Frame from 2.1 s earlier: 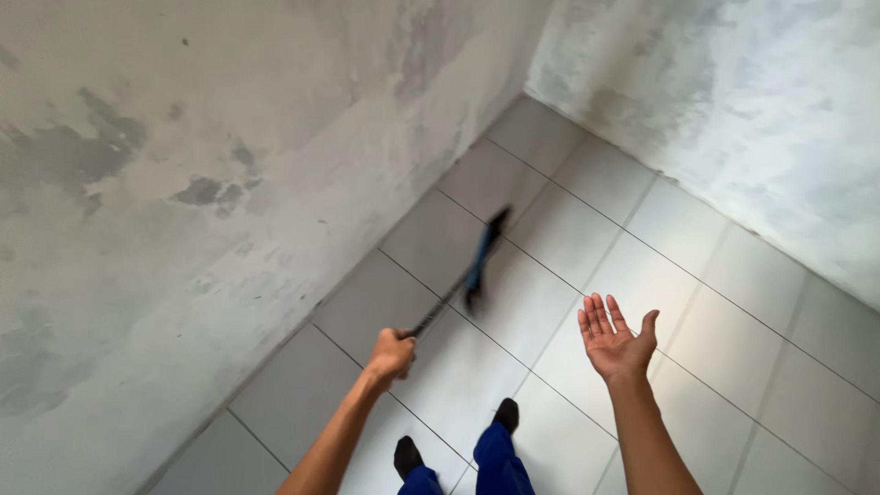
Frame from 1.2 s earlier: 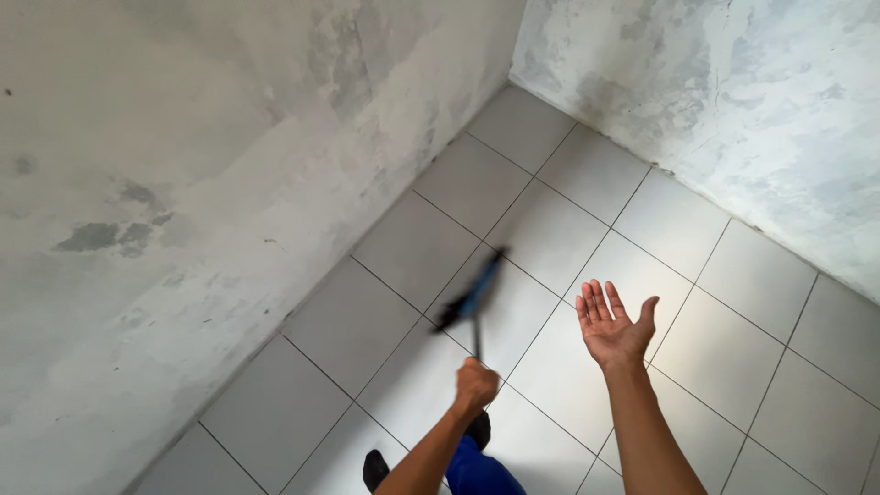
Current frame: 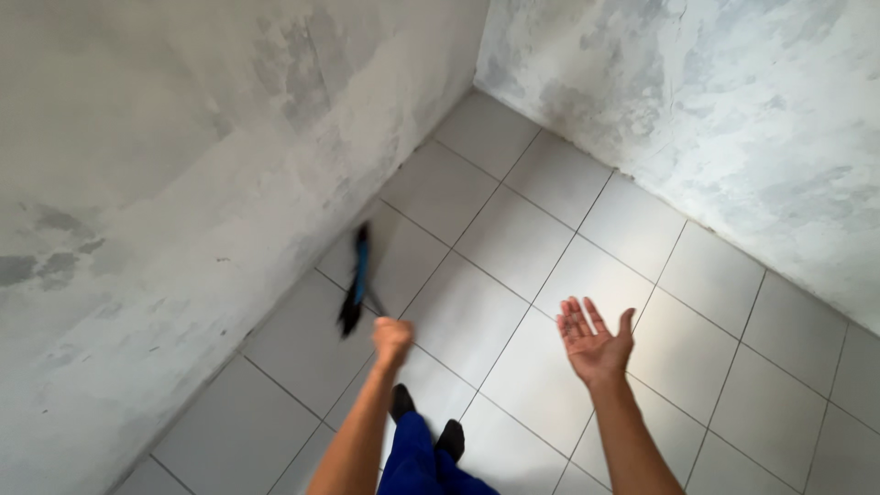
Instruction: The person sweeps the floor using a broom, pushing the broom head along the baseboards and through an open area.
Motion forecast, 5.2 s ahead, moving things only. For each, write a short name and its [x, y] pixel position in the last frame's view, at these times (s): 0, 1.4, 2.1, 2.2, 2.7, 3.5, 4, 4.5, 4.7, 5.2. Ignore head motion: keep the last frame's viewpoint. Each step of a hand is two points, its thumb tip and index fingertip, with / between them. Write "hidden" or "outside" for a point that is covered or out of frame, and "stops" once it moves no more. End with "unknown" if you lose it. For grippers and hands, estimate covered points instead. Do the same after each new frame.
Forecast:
broom with blue head and black bristles: [364, 287] [357, 275] [465, 214] [498, 214] [419, 214] [397, 251] [514, 176] [414, 209] [397, 230] [513, 205]
left hand: [403, 327]/[402, 341] [388, 299]/[392, 309] [438, 265]/[441, 266] [443, 259]/[439, 259] [418, 274]/[418, 281] [429, 273]/[431, 283] [457, 232]/[455, 234] [404, 257]/[409, 258] [406, 270]/[407, 274] [488, 251]/[486, 255]
right hand: [636, 307]/[585, 300] [596, 220]/[550, 225] [653, 215]/[604, 216] [657, 218]/[607, 215] [605, 201]/[558, 199] [660, 236]/[612, 231] [638, 213]/[590, 211] [598, 205]/[552, 202] [613, 217]/[567, 214] [667, 228]/[616, 221]

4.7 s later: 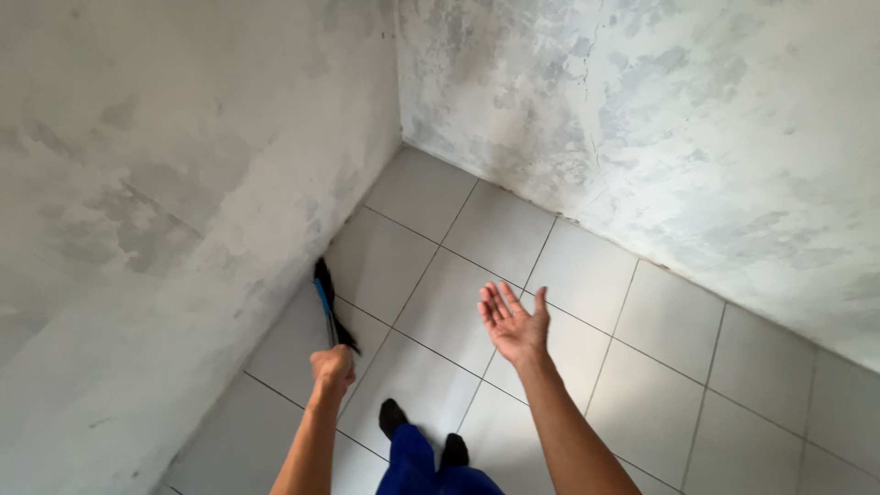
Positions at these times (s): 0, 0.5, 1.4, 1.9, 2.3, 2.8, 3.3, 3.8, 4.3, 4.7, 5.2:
broom with blue head and black bristles: [330, 312] [451, 268] [329, 279] [354, 275] [485, 231] [394, 209] [377, 228] [486, 214] [406, 194] [367, 216] [421, 164]
left hand: [344, 354]/[343, 361] [431, 320]/[427, 327] [352, 319]/[356, 334] [393, 303]/[399, 317] [435, 278]/[437, 280] [393, 275]/[402, 284] [402, 255]/[405, 261] [453, 259]/[450, 260] [387, 254]/[397, 259] [397, 238]/[399, 247] [405, 214]/[407, 214]
right hand: [545, 286]/[501, 283] [601, 295]/[552, 287] [531, 233]/[489, 238] [572, 213]/[529, 219] [574, 189]/[531, 200] [535, 184]/[499, 197] [596, 217]/[556, 228] [590, 199]/[550, 208] [577, 213]/[537, 220] [615, 225]/[574, 233] [572, 125]/[526, 136]

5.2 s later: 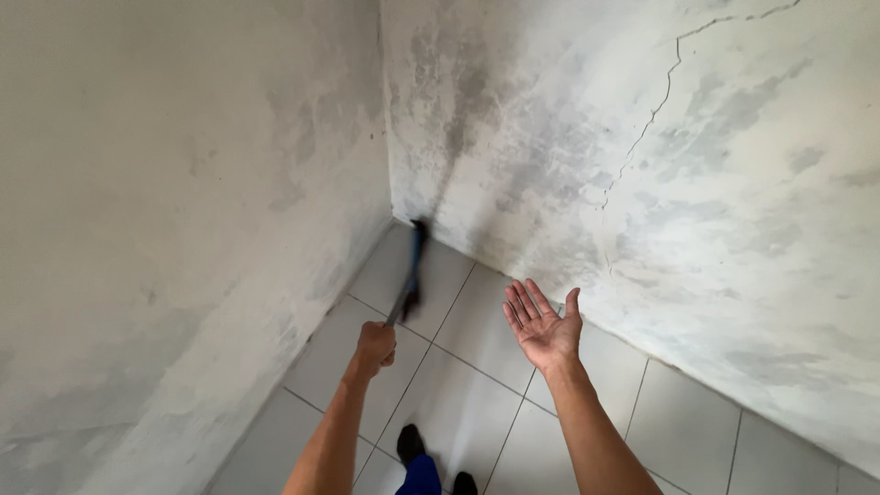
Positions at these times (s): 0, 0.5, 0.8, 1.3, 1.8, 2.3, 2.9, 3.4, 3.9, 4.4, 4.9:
broom with blue head and black bristles: [411, 278] [421, 277] [381, 267] [466, 298] [484, 323] [384, 273] [496, 314] [412, 279] [432, 298] [468, 334] [363, 312]
left hand: [388, 334]/[390, 337] [371, 330]/[369, 336] [384, 318]/[381, 320] [452, 340]/[451, 345] [415, 346]/[414, 356] [411, 313]/[406, 315] [439, 330]/[440, 334] [372, 327]/[373, 336] [417, 353]/[413, 353] [388, 358]/[384, 366] [348, 385]/[353, 395]
right hand: [579, 287]/[527, 282] [583, 268]/[531, 262] [586, 268]/[530, 263] [616, 268]/[559, 259] [601, 266]/[546, 257] [611, 275]/[555, 267] [627, 303]/[572, 290] [587, 291]/[536, 284] [601, 308]/[547, 301] [596, 326]/[542, 313] [553, 375]/[503, 361]

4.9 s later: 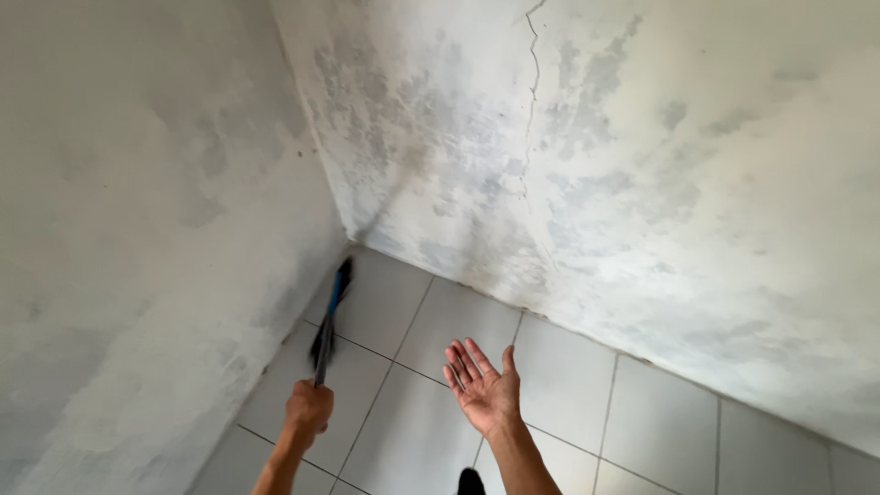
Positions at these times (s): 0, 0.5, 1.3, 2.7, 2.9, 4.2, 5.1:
broom with blue head and black bristles: [330, 318] [440, 375] [306, 388] [349, 400] [308, 404] [402, 400] [285, 479]
left hand: [320, 391]/[325, 400] [419, 440]/[422, 448] [264, 483]/[275, 493] [296, 478]/[301, 491] [320, 478]/[324, 493] [403, 483]/[416, 487] outside
right hand: [512, 346]/[466, 341] [561, 435]/[513, 412] [462, 404]/[417, 397] [483, 444]/[438, 437] [500, 456]/[454, 449] [429, 447]/[433, 457] [347, 457]/[352, 462]

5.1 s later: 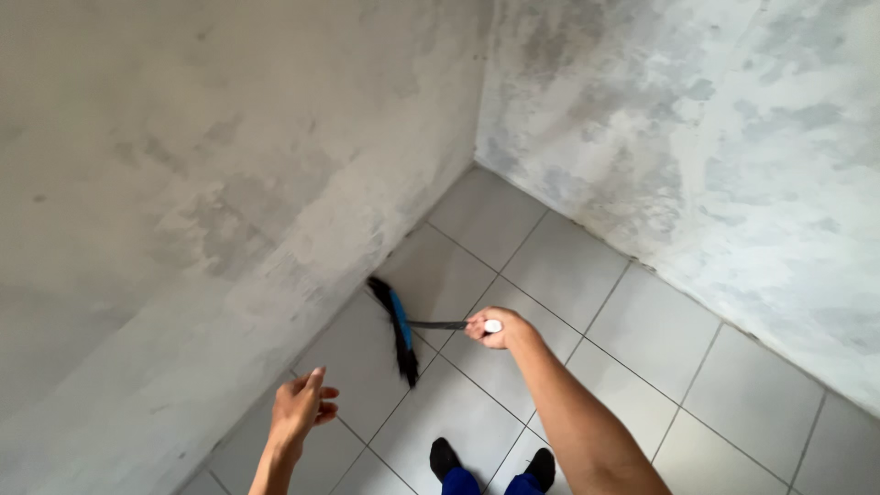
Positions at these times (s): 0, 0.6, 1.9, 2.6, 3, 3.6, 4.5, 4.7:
broom with blue head and black bristles: [415, 325] [584, 291] [676, 307] [680, 255] [752, 337] outside outside outside
left hand: [317, 370]/[317, 378] [354, 261]/[364, 254] [521, 194]/[525, 201] [710, 177]/[709, 192] [731, 171]/[724, 190] outside outside outside
right hand: [468, 319]/[471, 324] [590, 307]/[591, 312] [727, 365]/[720, 370] [723, 337]/[719, 342] [781, 418]/[777, 418] outside outside outside

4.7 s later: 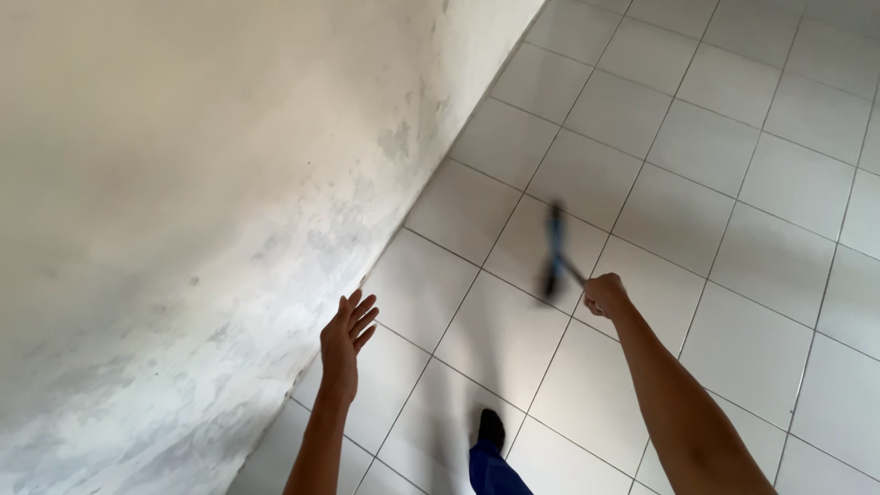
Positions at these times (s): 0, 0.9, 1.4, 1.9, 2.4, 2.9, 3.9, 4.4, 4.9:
broom with blue head and black bristles: [562, 258] [501, 232] [617, 197] [488, 118] [483, 164] [622, 148] [565, 161] [634, 148] [524, 144]
left hand: [341, 299]/[361, 292] [373, 188]/[392, 189] [417, 144]/[432, 149] [412, 93]/[424, 101] [397, 91]/[409, 101] [440, 89]/[451, 100] [430, 119]/[444, 125] [473, 117]/[485, 122] [456, 125]/[466, 132]
right hand: [583, 285]/[585, 291] [549, 271]/[549, 281] [605, 233]/[609, 238] [519, 149]/[520, 151] [531, 187]/[531, 191] [604, 174]/[604, 178] [608, 196]/[617, 197] [648, 183]/[647, 186] [550, 181]/[552, 182]

